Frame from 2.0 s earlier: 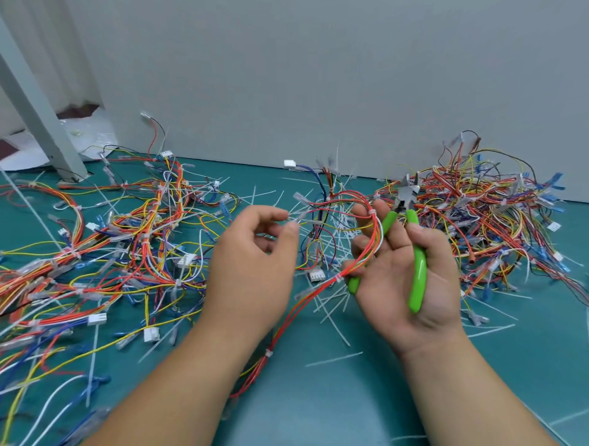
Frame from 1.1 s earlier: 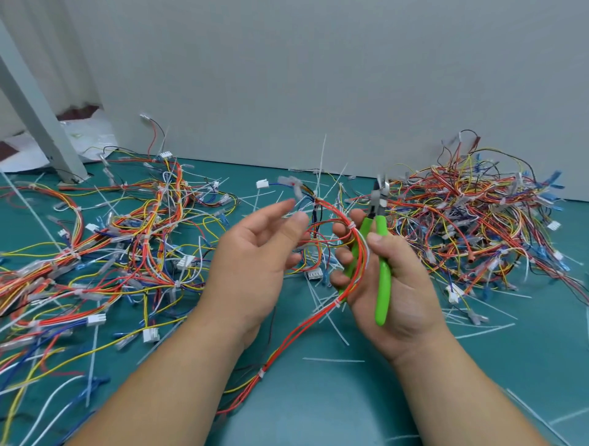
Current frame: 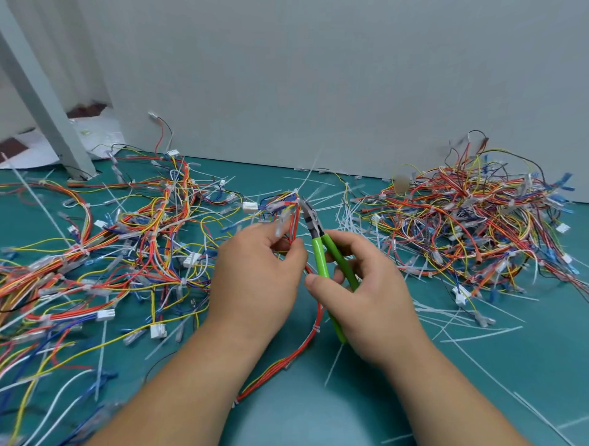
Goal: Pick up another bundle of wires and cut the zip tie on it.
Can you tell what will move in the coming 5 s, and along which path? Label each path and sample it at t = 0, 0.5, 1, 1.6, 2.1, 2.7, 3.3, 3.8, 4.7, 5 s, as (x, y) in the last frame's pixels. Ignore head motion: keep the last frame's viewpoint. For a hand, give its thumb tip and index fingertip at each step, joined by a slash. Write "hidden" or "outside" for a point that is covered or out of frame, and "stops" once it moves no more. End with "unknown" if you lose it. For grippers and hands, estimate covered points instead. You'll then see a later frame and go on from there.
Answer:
green-handled wire cutters: (322, 246) (322, 244) (319, 244) (319, 243) (318, 243) (318, 242) (349, 234) (330, 244) (328, 241) (328, 240)
left hand: (298, 236)/(289, 253) (296, 237)/(292, 250) (297, 237)/(290, 252) (299, 237)/(294, 248) (302, 237)/(296, 249) (301, 237)/(296, 249) (300, 228)/(302, 237) (310, 231)/(311, 234) (310, 233)/(319, 230) (309, 231)/(313, 232)
right hand: (307, 280)/(316, 238) (307, 274)/(313, 238) (309, 278)/(309, 240) (309, 274)/(306, 246) (309, 272)/(308, 256) (309, 270)/(307, 256) (331, 256)/(335, 233) (315, 267)/(320, 238) (311, 264)/(314, 239) (311, 263)/(314, 239)

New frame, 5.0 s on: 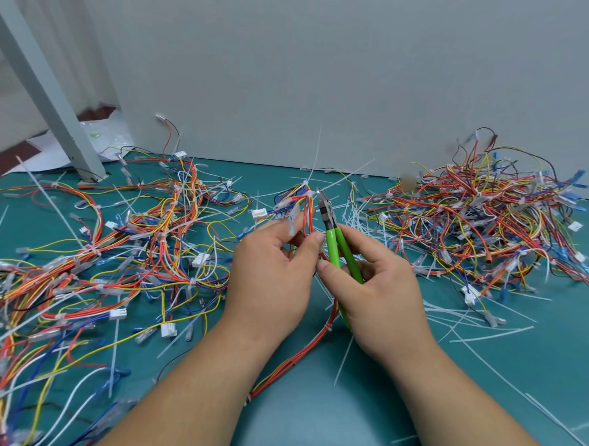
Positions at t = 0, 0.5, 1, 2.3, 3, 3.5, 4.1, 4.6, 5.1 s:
green-handled wire cutters: (335, 240) (336, 240) (336, 239) (355, 236) (354, 236) (357, 239) (363, 234) (378, 228) (419, 222)
red and multicolored wire harness: (319, 257) (319, 258) (320, 259) (311, 257) (312, 258) (311, 258) (309, 257) (326, 244) (338, 253)
left hand: (316, 231)/(320, 232) (315, 232)/(320, 236) (318, 234)/(325, 222) (300, 240)/(321, 220) (304, 239)/(316, 239) (302, 240)/(327, 217) (300, 242)/(326, 223) (309, 261)/(342, 237) (286, 232)/(305, 209)
right hand: (319, 262)/(321, 239) (320, 263)/(320, 237) (319, 263)/(318, 244) (341, 254)/(342, 233) (343, 259)/(344, 237) (350, 263)/(355, 236) (353, 256)/(352, 250) (369, 248)/(343, 214) (403, 239)/(384, 200)

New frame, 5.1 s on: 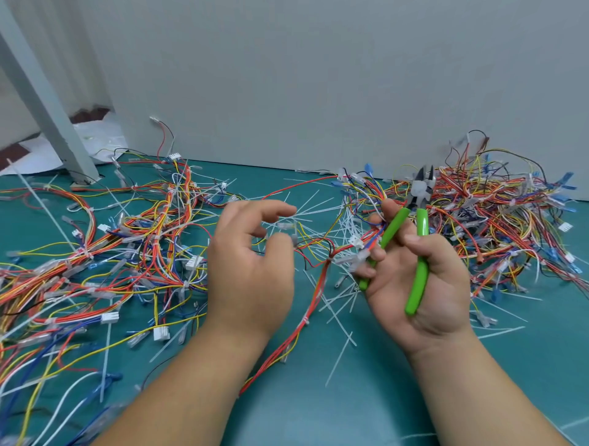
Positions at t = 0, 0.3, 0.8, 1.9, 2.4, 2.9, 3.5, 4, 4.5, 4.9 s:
green-handled wire cutters: (410, 223) (433, 226) (437, 231) (449, 232) (426, 234) (382, 230) (323, 254) stops
red and multicolored wire harness: (331, 255) (352, 262) (358, 261) (369, 260) (356, 266) (344, 269) (330, 274) stops
left hand: (279, 234)/(298, 211) (259, 203)/(258, 198) (338, 253)/(334, 231) (317, 268)/(306, 245) (265, 200)/(279, 220) (275, 206)/(280, 185) (276, 209)/(277, 208) (280, 223)/(288, 217) (284, 213)/(288, 208) (291, 222)/(299, 215)
right hand: (394, 241)/(376, 202) (433, 239)/(409, 206) (433, 233)/(419, 209) (458, 231)/(433, 206) (432, 225)/(399, 204) (356, 240)/(375, 193) (303, 277)/(320, 223) (302, 280)/(312, 229) (303, 278)/(306, 241) (306, 277)/(310, 235)

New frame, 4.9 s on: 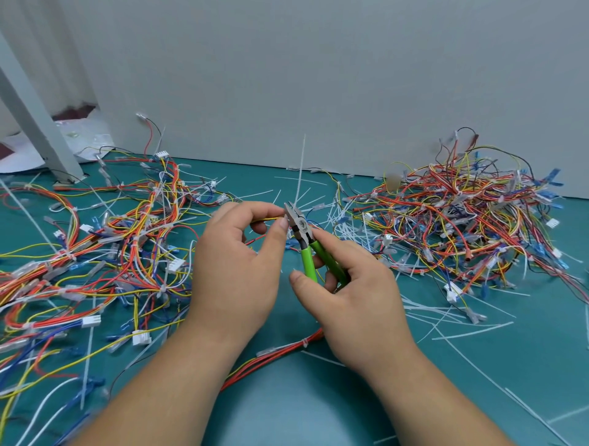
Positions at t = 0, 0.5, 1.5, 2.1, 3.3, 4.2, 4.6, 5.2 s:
green-handled wire cutters: (313, 252) (311, 252) (313, 253) (315, 253) (431, 224) (462, 233) (437, 251) (398, 237)
red and multicolored wire harness: (322, 271) (322, 271) (322, 271) (322, 273) (354, 279) (376, 280) (365, 250) (303, 195)
left hand: (279, 221)/(286, 213) (279, 219)/(285, 210) (275, 222)/(282, 214) (272, 218)/(274, 210) (269, 201)/(279, 235) (317, 195)/(332, 244) (327, 161)/(335, 180) (281, 85)/(294, 89)
right hand: (294, 277)/(298, 234) (293, 275)/(301, 229) (292, 276)/(295, 239) (296, 272)/(293, 247) (437, 216)/(382, 182) (454, 234)/(393, 201) (427, 255)/(347, 225) (377, 241)/(364, 213)

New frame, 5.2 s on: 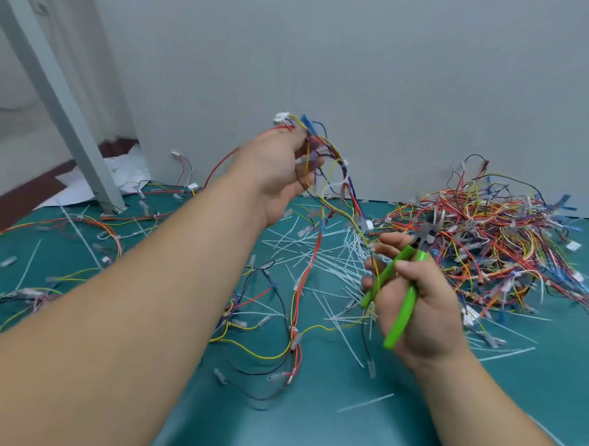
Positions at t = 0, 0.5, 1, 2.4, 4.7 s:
green-handled wire cutters: (410, 263) (389, 265) (406, 260) (402, 194) hidden
red and multicolored wire harness: (322, 225) (347, 245) (359, 244) (350, 182) (402, 179)
left hand: (301, 132)/(313, 136) (340, 167)/(354, 174) (322, 200)/(301, 190) (349, 257)/(315, 225) (317, 242)/(309, 249)
right hand: (391, 267)/(378, 240) (373, 277)/(362, 227) (389, 266)/(369, 218) (398, 188)/(368, 155) unknown

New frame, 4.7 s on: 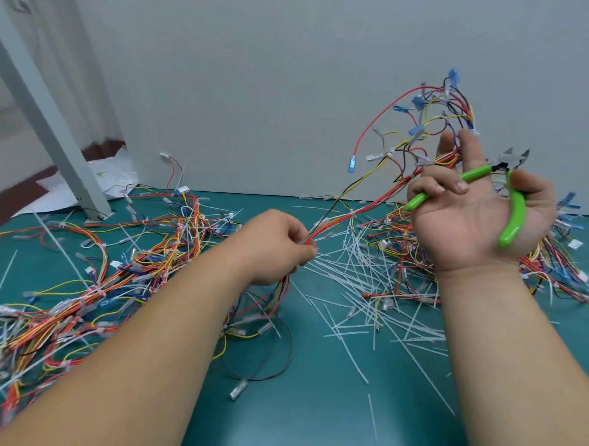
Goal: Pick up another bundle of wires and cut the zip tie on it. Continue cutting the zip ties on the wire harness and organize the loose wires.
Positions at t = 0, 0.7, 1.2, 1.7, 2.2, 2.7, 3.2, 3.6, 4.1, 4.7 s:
green-handled wire cutters: hidden (379, 199) (357, 217) (372, 215) (509, 152) (465, 152) (327, 282) (373, 217) (449, 215) (353, 264)
red and multicolored wire harness: (405, 179) (328, 172) (320, 180) (332, 186) (464, 140) (417, 213) (397, 222) (421, 219) (385, 226) (385, 226)
left hand: (316, 247)/(308, 255) (314, 169)/(307, 160) (326, 171)/(315, 172) (328, 203)/(321, 200) (311, 241)/(301, 238) (296, 292)/(283, 257) (267, 259)/(266, 264) (268, 275)/(259, 262) (283, 264)/(275, 268) (257, 219)/(251, 220)

